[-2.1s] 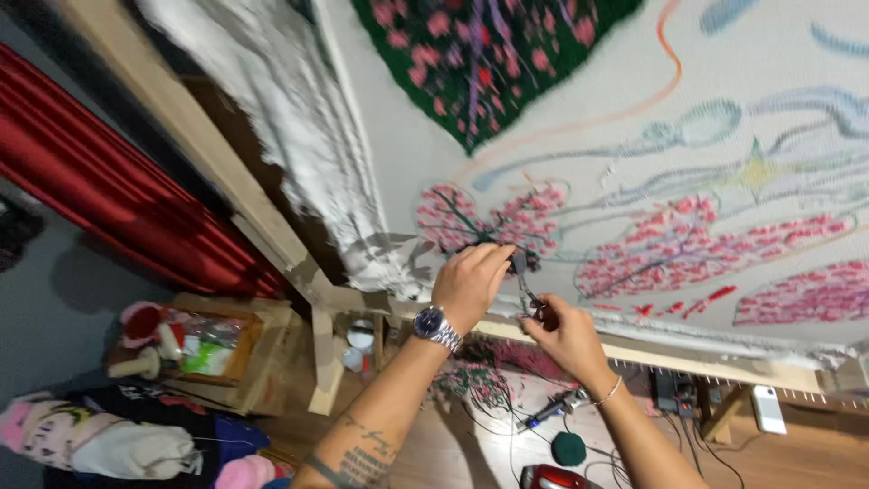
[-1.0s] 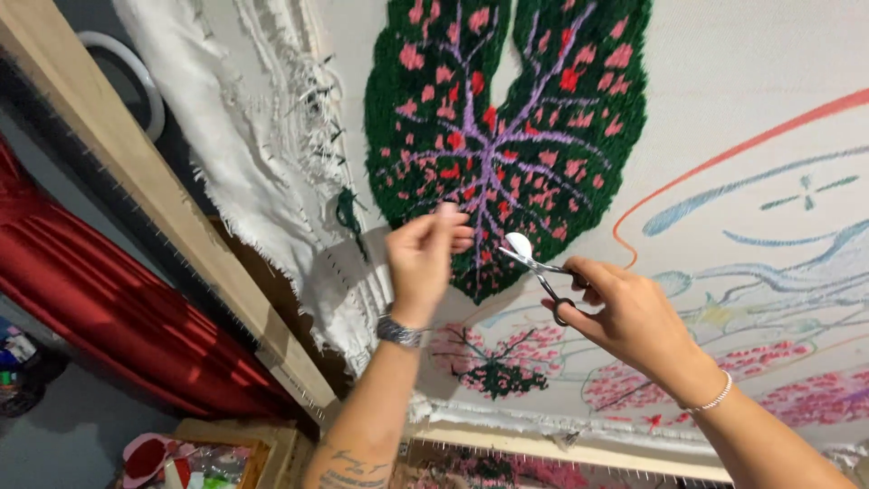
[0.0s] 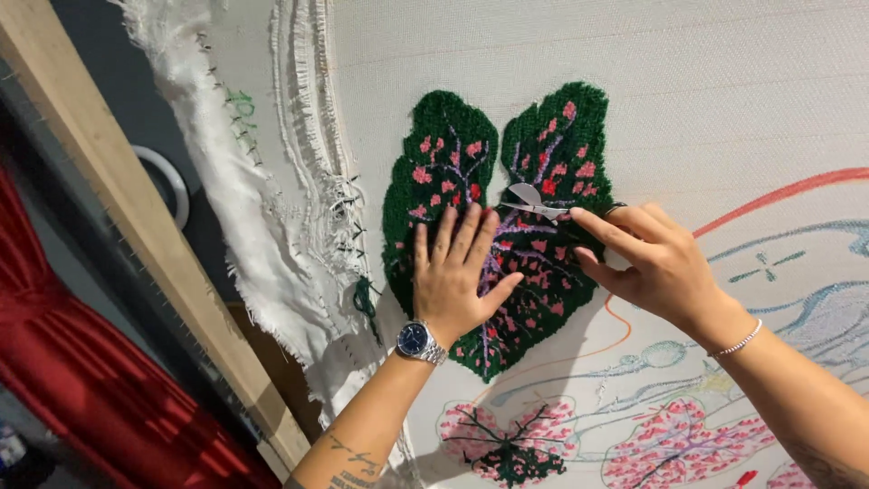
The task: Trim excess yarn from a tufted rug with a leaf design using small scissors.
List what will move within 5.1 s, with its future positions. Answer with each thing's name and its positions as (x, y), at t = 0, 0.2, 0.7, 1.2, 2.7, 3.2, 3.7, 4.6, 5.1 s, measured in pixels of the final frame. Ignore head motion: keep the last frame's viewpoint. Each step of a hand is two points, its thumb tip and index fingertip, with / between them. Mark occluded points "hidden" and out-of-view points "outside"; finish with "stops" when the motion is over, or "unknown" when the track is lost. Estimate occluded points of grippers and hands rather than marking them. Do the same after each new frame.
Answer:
small duckbill scissors with black handles: (554, 213) (548, 213) (536, 209) (541, 211) (541, 203) (536, 206) (527, 204) stops
left hand: (519, 277)/(490, 213) (502, 248)/(461, 184) (497, 235)/(453, 174) (501, 238)/(459, 176) (494, 234)/(438, 171) stops
right hand: (582, 253)/(573, 209) (574, 251)/(564, 210) (565, 247)/(550, 208) (567, 248)/(552, 209) (581, 242)/(551, 203) (574, 241)/(546, 202) stops

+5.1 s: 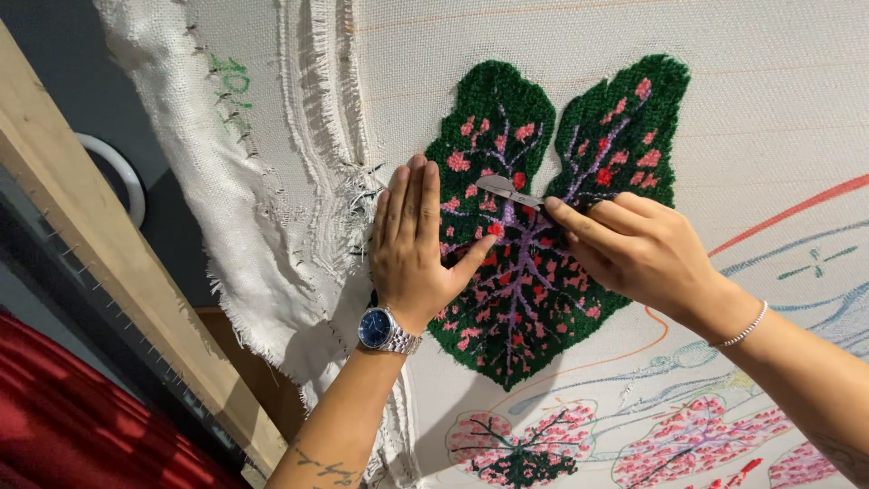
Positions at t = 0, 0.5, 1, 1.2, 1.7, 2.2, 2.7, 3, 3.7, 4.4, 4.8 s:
small duckbill scissors with black handles: (531, 201) (520, 200) (515, 196) (514, 193) (512, 195) (504, 191) (498, 188) (505, 191) (496, 183) (486, 182) (477, 182)
left hand: (490, 236)/(428, 164) (491, 237)/(428, 165) (489, 238)/(427, 164) (489, 237)/(427, 164) (488, 238)/(424, 164) (486, 235)/(421, 162) (483, 236)/(419, 163) (482, 238)/(417, 165) (471, 237)/(400, 167) stops
right hand: (573, 240)/(548, 202) (559, 237)/(535, 194) (549, 238)/(530, 191) (556, 236)/(526, 196) (554, 235)/(527, 194) (544, 229)/(518, 184) (545, 229)/(512, 182) (549, 229)/(516, 180) (546, 221)/(508, 177) (535, 219)/(495, 178) (528, 225)/(486, 175)

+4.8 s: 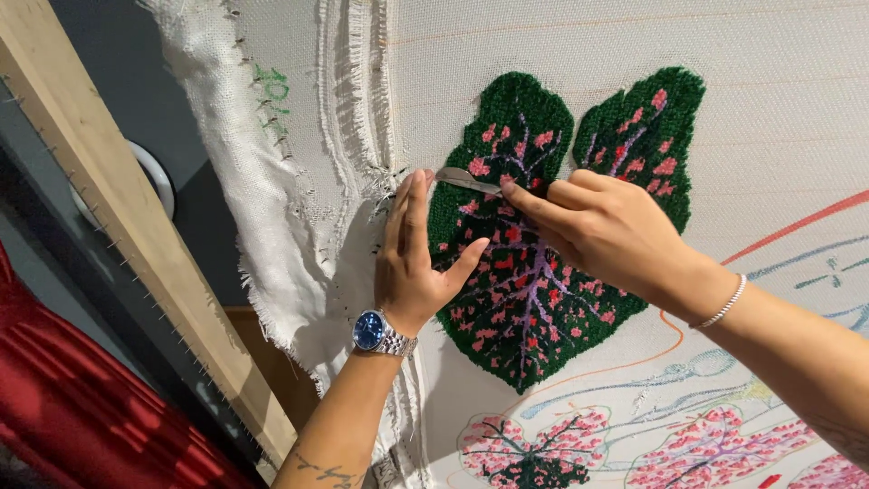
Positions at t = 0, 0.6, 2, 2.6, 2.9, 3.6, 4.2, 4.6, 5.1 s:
small duckbill scissors with black handles: (493, 189) (503, 191) (499, 196) (496, 209) (501, 205) (499, 214) (500, 218) (504, 219) (505, 225)
right hand: (542, 232)/(502, 182) (553, 228)/(512, 182) (546, 235)/(509, 188) (537, 243)/(506, 198) (550, 239)/(512, 197) (549, 248)/(511, 205) (546, 252)/(511, 206) (552, 253)/(516, 211) (551, 259)/(517, 215)

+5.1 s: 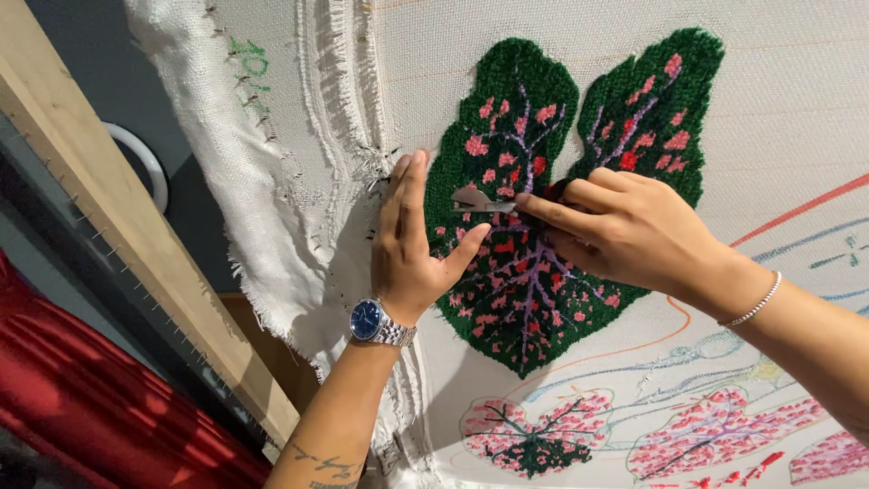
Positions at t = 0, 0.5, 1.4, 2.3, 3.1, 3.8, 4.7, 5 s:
small duckbill scissors with black handles: (505, 206) (543, 222) (567, 203) (551, 197) (546, 197) (540, 188) (533, 183) (532, 176)
left hand: (481, 225)/(416, 158) (483, 228)/(446, 170) stops
right hand: (554, 241)/(518, 196) (586, 264)/(558, 209) (625, 253)/(589, 201) (600, 243)/(567, 191) (591, 238)/(562, 187) (599, 227)/(560, 183) (588, 223)/(551, 175) (596, 218)/(547, 170)

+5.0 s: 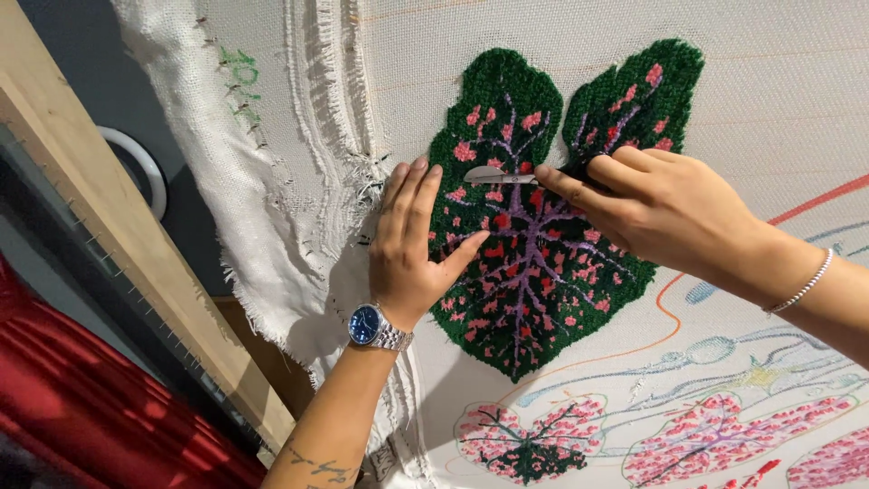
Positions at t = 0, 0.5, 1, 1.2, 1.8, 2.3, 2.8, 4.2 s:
small duckbill scissors with black handles: (523, 178) (515, 181) (507, 176) (511, 174) (504, 177) stops
right hand: (588, 219)/(537, 172) (579, 209)/(527, 167) (579, 205)/(510, 167) (572, 207)/(516, 159) (570, 203)/(505, 161) (567, 207)/(504, 166) (573, 205)/(515, 168) (565, 209)/(506, 160)

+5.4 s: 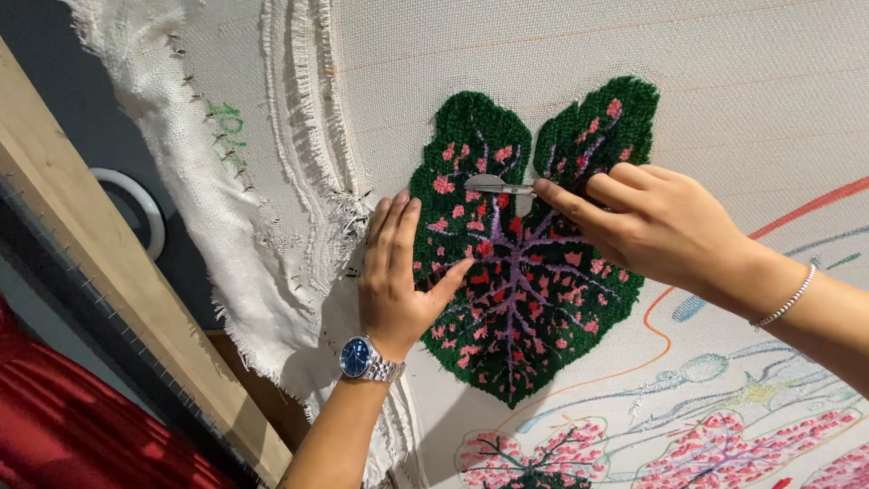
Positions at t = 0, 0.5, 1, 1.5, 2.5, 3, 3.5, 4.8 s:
small duckbill scissors with black handles: (520, 189) (517, 192) (513, 181) (499, 183) (495, 176) (496, 179) (482, 173) (536, 173)
left hand: (466, 260)/(412, 201) (476, 263)/(424, 202) (512, 279)/(476, 205) (532, 302)/(501, 229) (463, 244)/(390, 174) (462, 244)/(393, 171) (464, 247)/(390, 170) (475, 255)/(434, 163)
right hand: (583, 232)/(538, 181) (576, 233)/(536, 186) (576, 223)/(531, 173) (557, 220)/(515, 171) (551, 208)/(509, 162) (549, 211)/(508, 161) (540, 206)/(497, 158) (602, 208)/(555, 165)

